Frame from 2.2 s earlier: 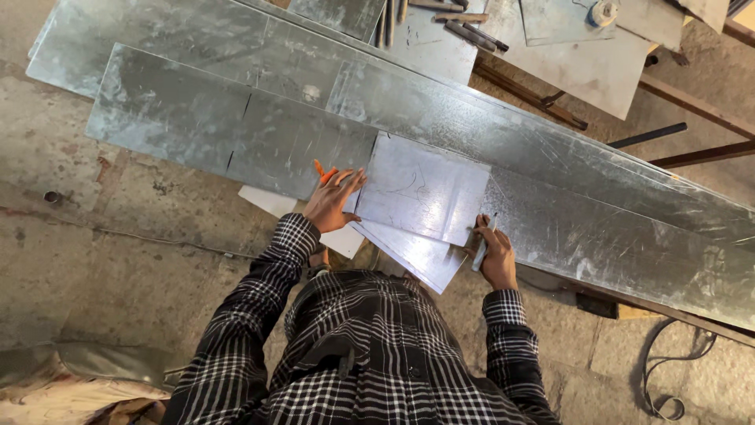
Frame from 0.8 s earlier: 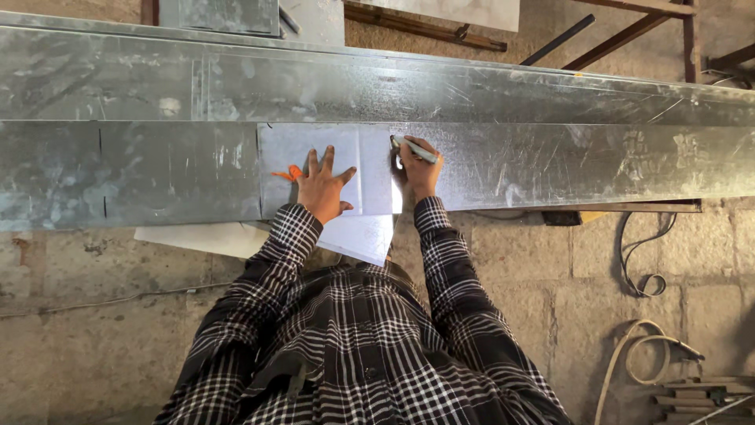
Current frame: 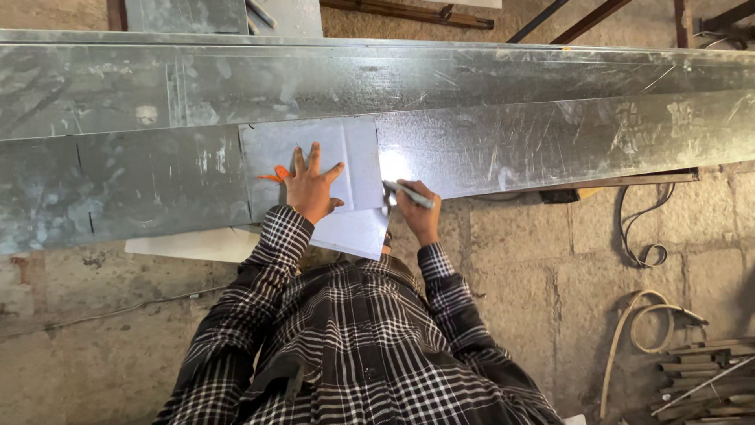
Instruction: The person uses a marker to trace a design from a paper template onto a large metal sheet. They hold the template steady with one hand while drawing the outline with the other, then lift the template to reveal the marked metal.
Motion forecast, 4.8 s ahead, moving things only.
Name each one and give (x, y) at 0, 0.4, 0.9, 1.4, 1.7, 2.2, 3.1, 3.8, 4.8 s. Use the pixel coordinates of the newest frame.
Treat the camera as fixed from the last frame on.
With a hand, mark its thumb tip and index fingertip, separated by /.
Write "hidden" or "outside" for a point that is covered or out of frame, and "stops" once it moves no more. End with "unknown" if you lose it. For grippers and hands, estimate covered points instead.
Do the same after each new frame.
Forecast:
rectangular pale template sheet: (311, 169) (311, 167) (317, 167) (307, 165) (306, 166) (316, 162) (424, 159) (424, 156) (424, 151)
gray marker pen: (408, 194) (404, 200) (426, 201) (400, 199) (397, 212) (440, 195) (498, 186) (499, 183) (518, 170)
left hand: (340, 208)/(341, 168) (340, 208)/(341, 168) (342, 207)/(340, 164) (326, 204)/(333, 162) (327, 203)/(331, 159) (339, 199)/(326, 148) (377, 216)/(369, 163) (376, 210)/(363, 162) (386, 209)/(377, 157)
right hand: (399, 189)/(400, 180) (394, 196)/(397, 187) (413, 198)/(412, 190) (388, 198)/(389, 184) (381, 212)/(382, 203) (426, 194)/(433, 167) (486, 197)/(487, 177) (484, 197)/(486, 173) (504, 172)/(513, 149)

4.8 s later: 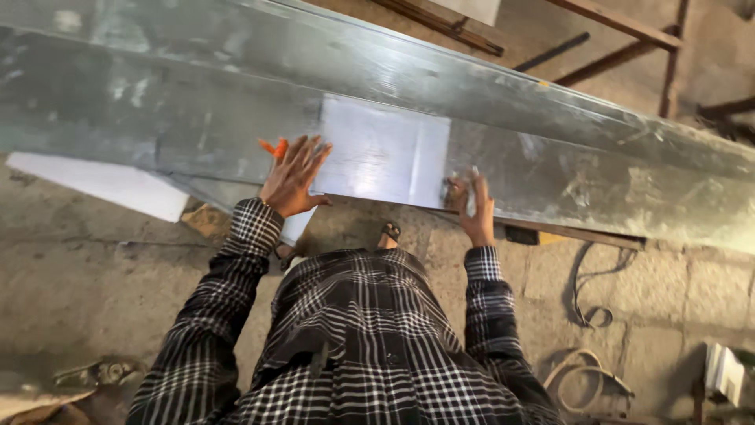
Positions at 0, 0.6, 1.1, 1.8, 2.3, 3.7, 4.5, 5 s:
rectangular pale template sheet: (382, 152) (364, 153) (364, 152) (365, 152) (367, 148) (365, 150) (368, 152) (426, 169)
gray marker pen: (472, 192) (455, 143) (460, 166) (454, 143) (455, 201) (459, 153) (477, 157) (500, 211)
left hand: (331, 203)/(331, 148) (391, 192)/(398, 153) (391, 189)/(397, 152) (391, 189)/(398, 151) (392, 189)/(400, 151) (390, 187)/(398, 149) (391, 190)/(396, 147) (431, 197)/(433, 160)
right hand: (459, 191)/(471, 171) (446, 138)/(449, 133) (447, 160)/(449, 155) (445, 141)/(450, 134) (447, 195)/(448, 190) (450, 150)/(452, 144) (467, 152)/(468, 145) (479, 228)/(494, 200)

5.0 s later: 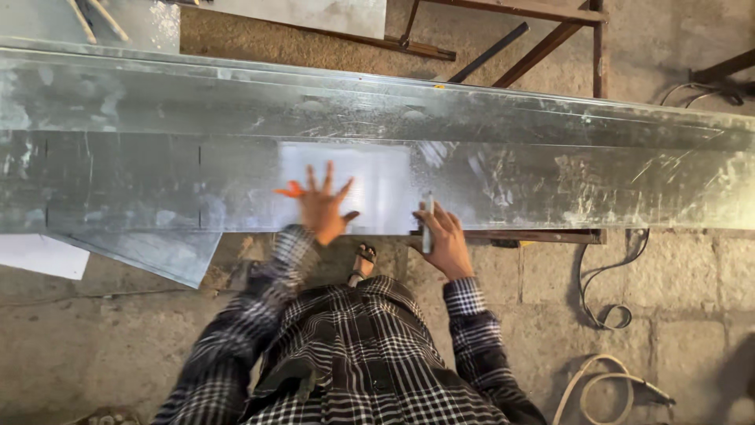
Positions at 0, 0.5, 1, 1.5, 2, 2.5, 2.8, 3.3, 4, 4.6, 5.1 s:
rectangular pale template sheet: (344, 189) (407, 192) (407, 182) (408, 181) (404, 181) (402, 183) (395, 186) stops
gray marker pen: (427, 222) (474, 223) (474, 212) (474, 215) (472, 213) (500, 173) (485, 157) (487, 174) (487, 211) (486, 216) (491, 165)
left hand: (360, 216)/(355, 178) (352, 240)/(359, 192) (349, 228)/(345, 181) (356, 231)/(345, 181) (354, 232)/(342, 182) (400, 225)/(399, 179) (424, 219)/(427, 183) stops
right hand: (409, 242)/(418, 211) (467, 233)/(467, 215) (470, 224)/(465, 204) (472, 225)/(465, 204) (472, 220)/(463, 203) (496, 171)/(496, 164) (478, 154)/(481, 151) (478, 171)/(481, 168) (478, 209)/(480, 206) (478, 215)/(480, 210) (483, 164)/(486, 159)

